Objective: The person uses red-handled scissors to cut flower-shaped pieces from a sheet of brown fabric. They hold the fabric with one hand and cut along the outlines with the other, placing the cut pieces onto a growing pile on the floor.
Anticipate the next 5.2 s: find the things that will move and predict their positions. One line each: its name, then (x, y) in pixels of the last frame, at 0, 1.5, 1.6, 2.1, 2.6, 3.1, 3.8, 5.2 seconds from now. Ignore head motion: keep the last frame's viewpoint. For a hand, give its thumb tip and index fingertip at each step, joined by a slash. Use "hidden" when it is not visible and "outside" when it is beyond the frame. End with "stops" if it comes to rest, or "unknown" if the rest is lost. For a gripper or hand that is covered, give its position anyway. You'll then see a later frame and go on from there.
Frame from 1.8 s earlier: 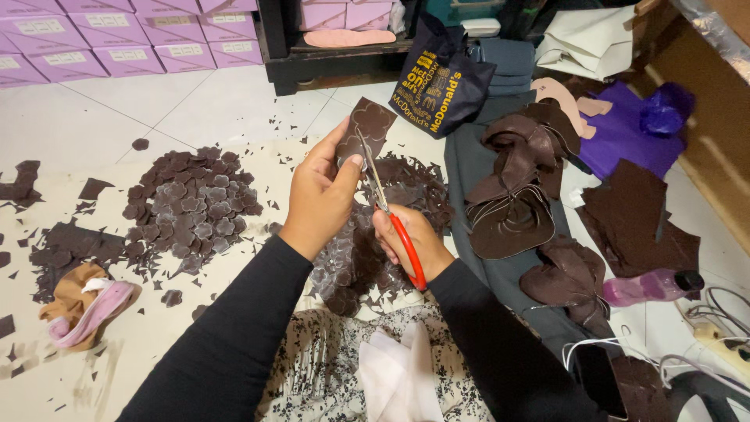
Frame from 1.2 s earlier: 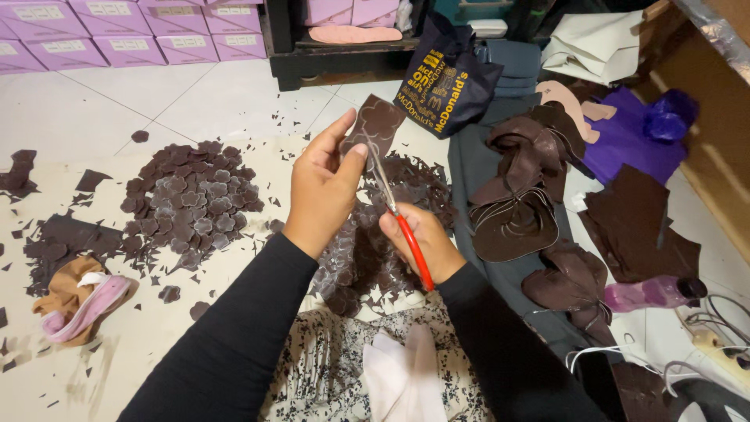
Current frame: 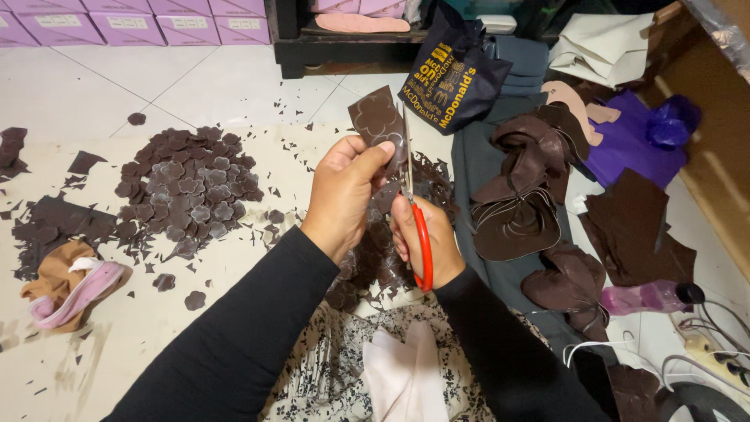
brown fabric piece with flower outlines: (380, 123) (395, 111) (393, 113) (398, 125) (395, 134) (414, 135) (414, 131) hidden

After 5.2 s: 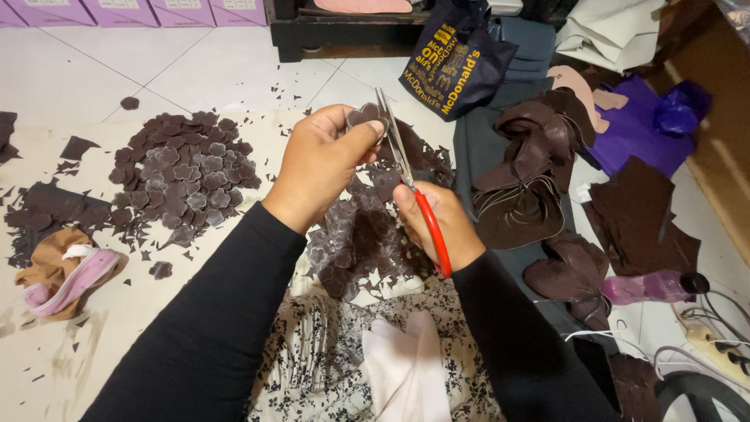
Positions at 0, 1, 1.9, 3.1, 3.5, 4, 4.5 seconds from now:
red-handled scissors: (411, 184) (411, 190) (411, 187) (455, 165) (456, 161) (424, 181) (438, 197)
brown fabric flower cutout: (367, 120) (359, 116) (371, 128) (345, 130) hidden hidden hidden
left hand: (378, 126)/(379, 134) (370, 124)/(368, 131) (382, 133)/(381, 136) (347, 121)/(351, 118) (226, 118)/(163, 107) (323, 181)/(320, 176) (358, 235)/(332, 227)
right hand: (402, 189)/(410, 219) (400, 193)/(406, 218) (404, 194)/(404, 220) (426, 170)/(430, 194) (419, 186)/(431, 196) (414, 207)/(428, 203) (428, 221)/(451, 214)

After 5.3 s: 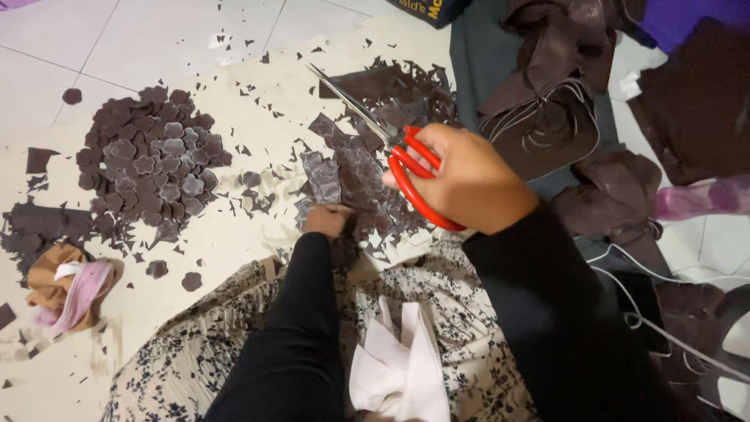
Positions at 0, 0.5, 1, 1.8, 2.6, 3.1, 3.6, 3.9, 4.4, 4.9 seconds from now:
red-handled scissors: (391, 144) (404, 148) (412, 139) (389, 97) (361, 138) (366, 135) (368, 141) (369, 145) (374, 145) (376, 144)
brown fabric piece with flower outlines: hidden hidden (356, 189) (340, 67) (279, 45) (282, 46) (275, 46) (265, 48) (268, 48) (272, 50)
left hand: (349, 200)/(346, 207) (368, 193)/(351, 174) (359, 169)/(356, 167) (323, 63)/(318, 53) (283, 52)/(265, 29) (286, 55)/(260, 36) (280, 54)/(247, 26) (271, 52)/(231, 16) (271, 54)/(226, 10) (279, 58)/(237, 12)
right hand: (382, 180)/(401, 161) (396, 179)/(413, 159) (406, 169)/(420, 149) (375, 123)/(377, 118) (366, 153)/(347, 165) (356, 151)/(352, 170) (358, 152)/(365, 181) (355, 159)/(363, 180) (354, 162)/(365, 177) (362, 156)/(382, 183)

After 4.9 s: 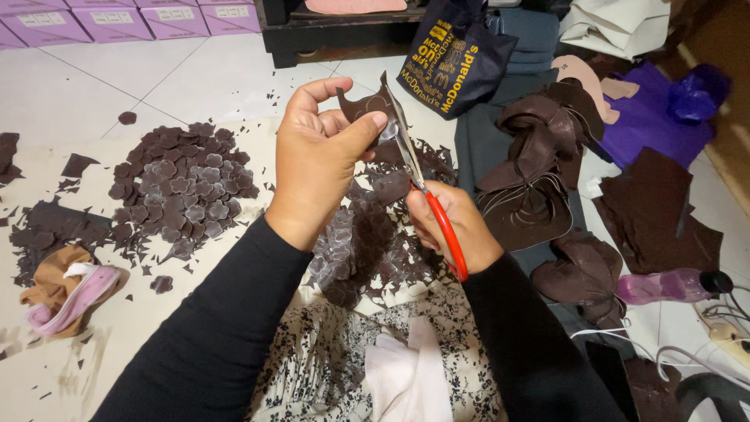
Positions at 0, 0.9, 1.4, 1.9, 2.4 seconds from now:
brown fabric piece with flower outlines: (370, 111) (393, 126) (393, 123) (394, 129) (390, 131)
left hand: (378, 117)/(351, 84) (395, 134)/(379, 109) (393, 132)/(380, 118) (396, 136)/(382, 128) (391, 130)/(379, 126)
right hand: (413, 194)/(420, 218) (421, 189)/(414, 213) (415, 191)/(416, 217) (419, 192)/(412, 216) (416, 196)/(404, 218)

